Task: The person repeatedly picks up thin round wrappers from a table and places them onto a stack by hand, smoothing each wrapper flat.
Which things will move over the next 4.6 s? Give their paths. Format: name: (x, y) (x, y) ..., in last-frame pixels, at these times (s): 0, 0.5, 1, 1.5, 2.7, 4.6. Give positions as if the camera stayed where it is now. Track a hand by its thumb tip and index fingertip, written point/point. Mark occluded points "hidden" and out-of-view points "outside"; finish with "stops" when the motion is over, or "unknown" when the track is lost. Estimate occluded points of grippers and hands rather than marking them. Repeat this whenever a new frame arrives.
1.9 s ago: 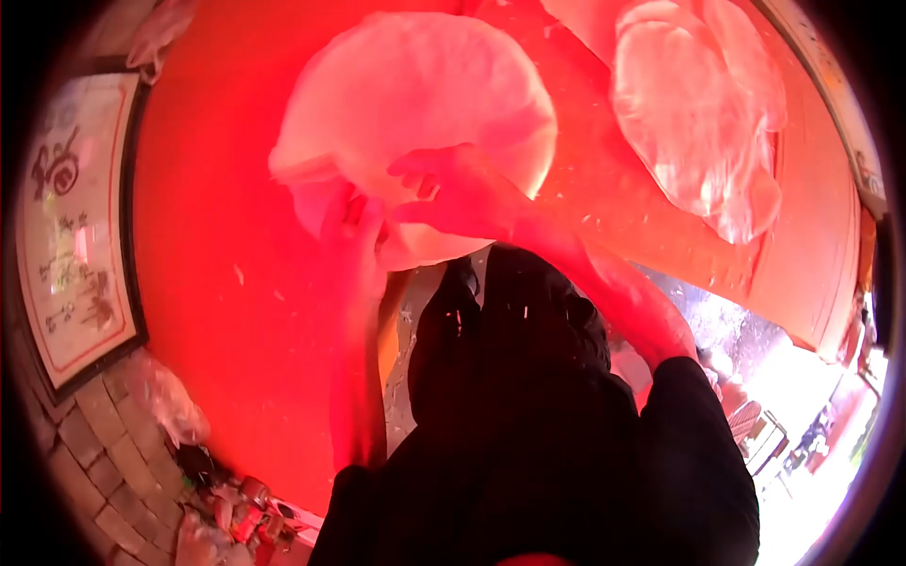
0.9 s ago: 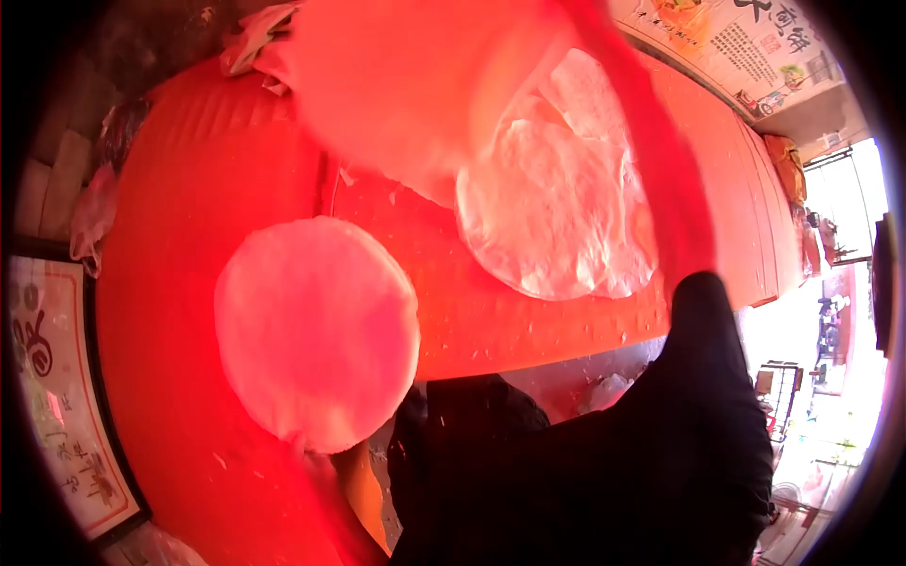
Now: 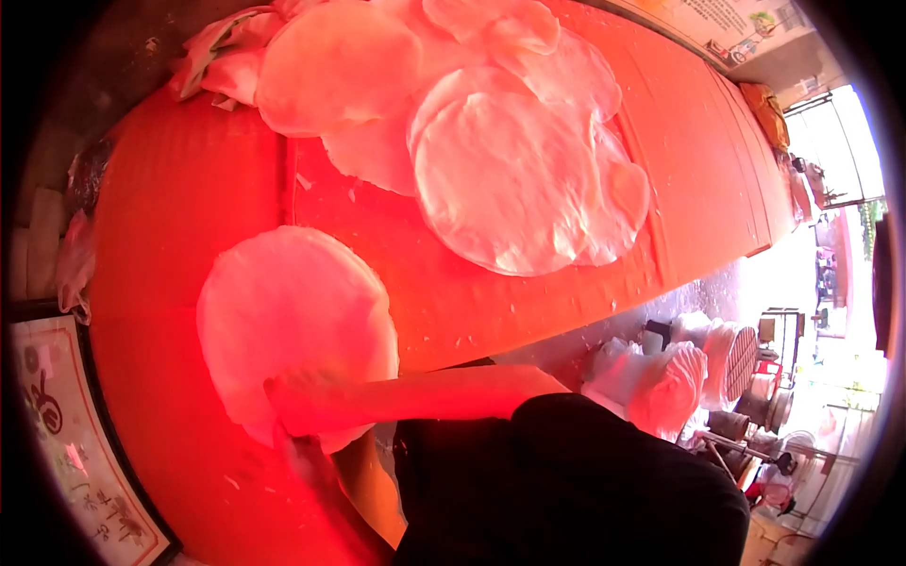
thin round wrapper: (297, 333) (287, 312) (552, 207) (564, 197) (619, 126) hidden
left hand: (299, 422)/(300, 415) (294, 440)/(303, 431) (306, 450)/(327, 432) (308, 443)/(314, 411) (379, 462)/(385, 455) unknown
right hand: (346, 393)/(334, 360) (414, 296)/(412, 263) (584, 290)/(589, 273) (606, 283)/(608, 282) (667, 137)/(679, 144) unknown

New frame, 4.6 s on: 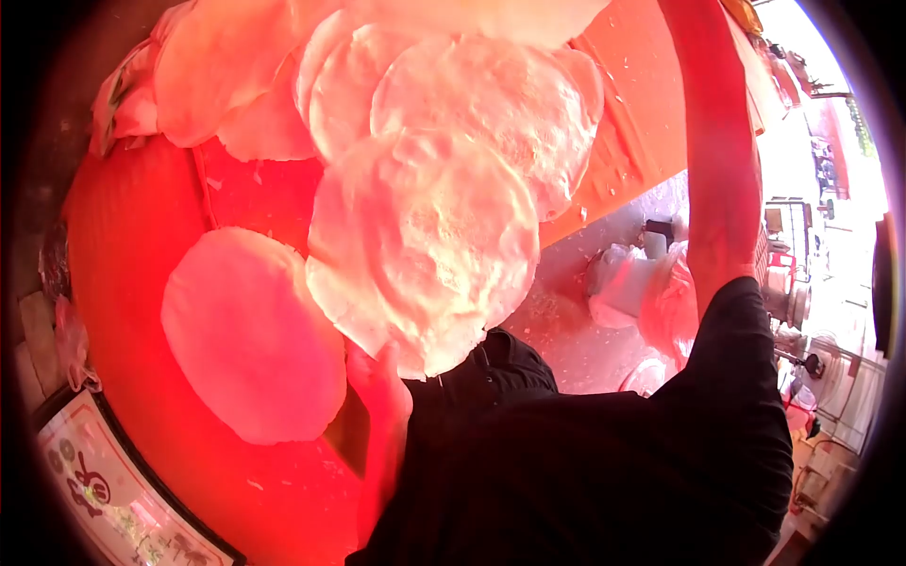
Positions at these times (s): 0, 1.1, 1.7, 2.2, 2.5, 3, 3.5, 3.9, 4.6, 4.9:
thin round wrapper: hidden (437, 183) (401, 191) stops
thin round wrapper: (255, 337) (255, 337) (255, 337) (255, 341) (255, 344) (214, 262) (239, 120) (246, 113) stops
thin round wrapper: hidden hidden hidden hidden hidden (253, 402) (231, 362) (221, 369) (105, 103) (188, 44)

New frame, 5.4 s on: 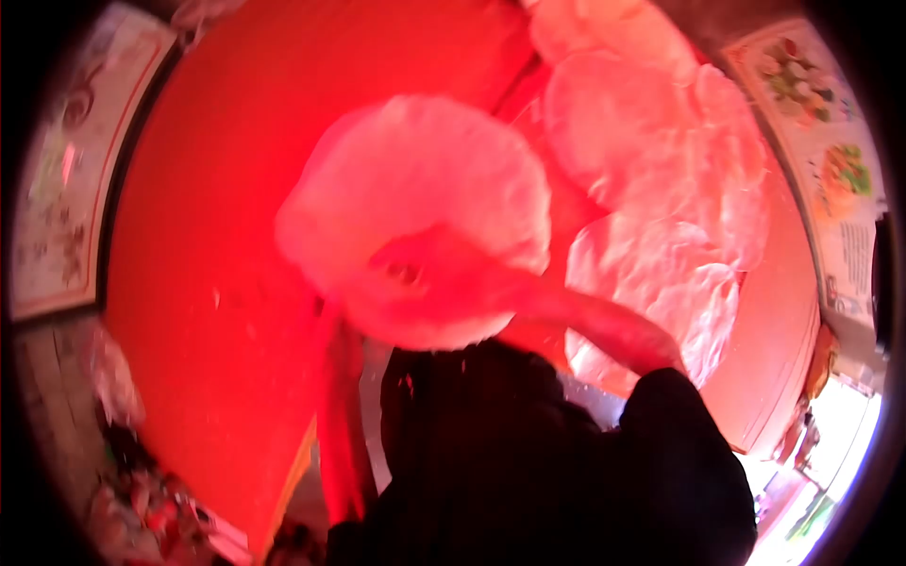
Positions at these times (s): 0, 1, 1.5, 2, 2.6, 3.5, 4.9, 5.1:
thin round wrapper: (418, 219) (412, 222) (436, 145) hidden hidden hidden hidden hidden
thin round wrapper: hidden hidden (400, 271) (400, 271) (409, 216) (396, 230) (557, 29) (554, 52)
left hand: (344, 322)/(345, 304) (343, 317)/(340, 305) (349, 327)/(346, 313) (334, 315)/(354, 287) (330, 318)/(343, 290) (329, 317)/(339, 286) (265, 351)/(270, 332) (258, 366)/(264, 347)
right hand: (406, 289)/(388, 260) (386, 266)/(383, 253) (491, 158)/(485, 152) unknown

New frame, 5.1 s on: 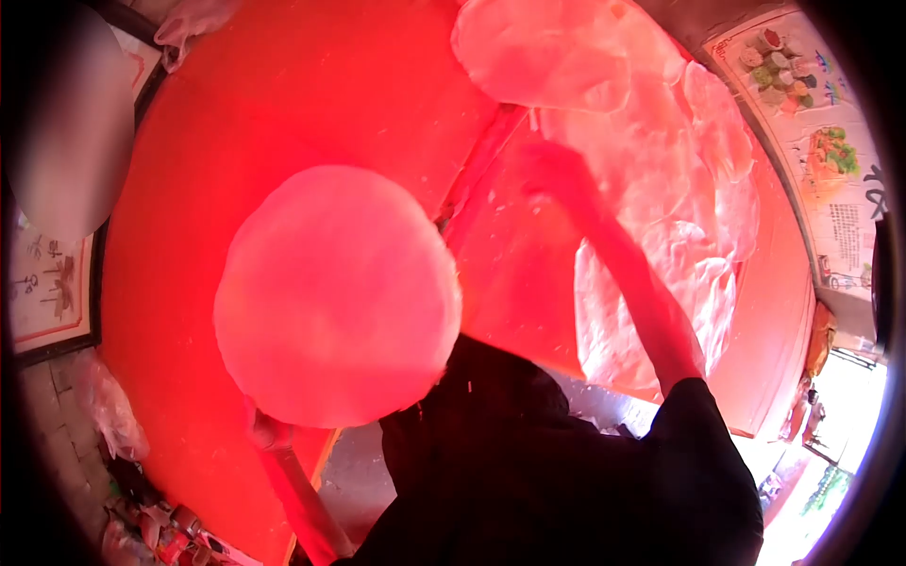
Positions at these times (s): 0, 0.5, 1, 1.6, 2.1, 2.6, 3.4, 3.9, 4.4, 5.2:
thin round wrapper: (337, 294) (328, 302) (324, 310) (332, 285) (590, 172) (544, 123) stops
thin round wrapper: hidden hidden hidden (279, 393) (279, 393) (275, 361) (354, 269) (581, 237) (540, 268) (540, 268)
thin round wrapper: hidden hidden hidden hidden hidden hidden (249, 429) (249, 429) (210, 412) (261, 349)
left hand: (269, 397)/(273, 377) (258, 369)/(262, 350) (267, 381)/(271, 360) (342, 333)/(357, 306) (342, 337)/(360, 308) (260, 392)/(269, 364) (284, 354)/(301, 329) (289, 334)/(307, 313) unknown
right hand: (521, 165)/(512, 156) (303, 410)/(287, 363) (320, 393)/(312, 369) (312, 330)/(313, 316) (682, 214)/(695, 209) (298, 406)/(290, 369) (443, 279)/(439, 251) (623, 320)/(627, 324) (254, 423)/(252, 385) (290, 364)/(290, 342)

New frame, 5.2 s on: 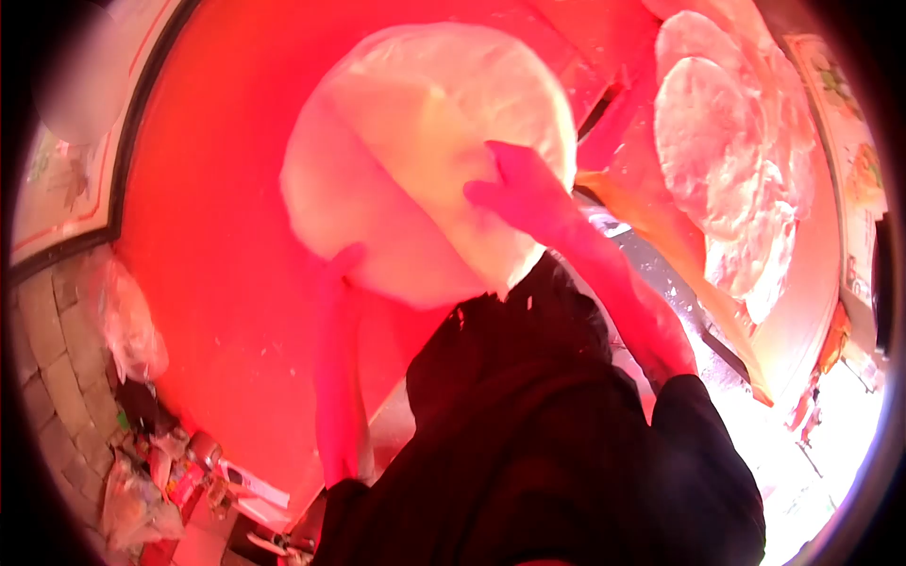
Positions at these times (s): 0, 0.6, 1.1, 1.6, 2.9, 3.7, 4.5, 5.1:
thin round wrapper: (453, 149) (687, 32) (682, 116) (675, 140) stops
thin round wrapper: (361, 212) (361, 212) (361, 212) hidden (349, 180) (359, 161) outside outside
thin round wrapper: hidden hidden hidden hidden hidden hidden (404, 181) (408, 160)
right hand: (475, 183)/(470, 160) (793, 81)/(786, 61) (745, 172)/(746, 153) (513, 219)/(512, 151) (365, 274)/(353, 214) (368, 221)/(357, 205) (692, 60)/(682, 48) (390, 243)/(372, 214)

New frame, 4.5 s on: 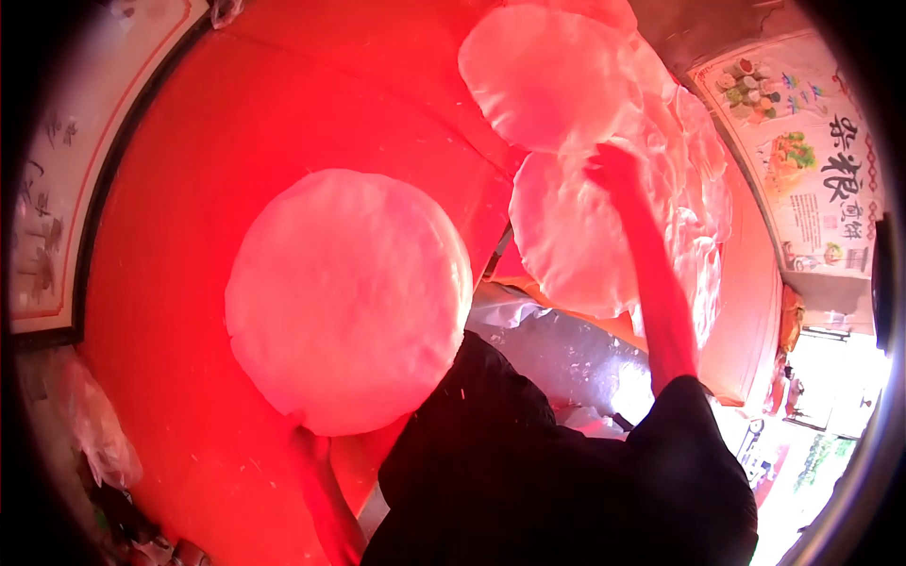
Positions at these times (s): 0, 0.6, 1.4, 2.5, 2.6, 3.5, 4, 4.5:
thin round wrapper: (348, 300) (351, 284) (349, 289) (348, 289) (347, 289) outside (525, 13) (525, 13)
right hand: (597, 141)/(587, 131) (354, 377)/(334, 352) (347, 372)/(336, 364) (301, 320)/(291, 281) (295, 257)/(291, 218) outside (390, 309)/(367, 281) (349, 388)/(331, 358)

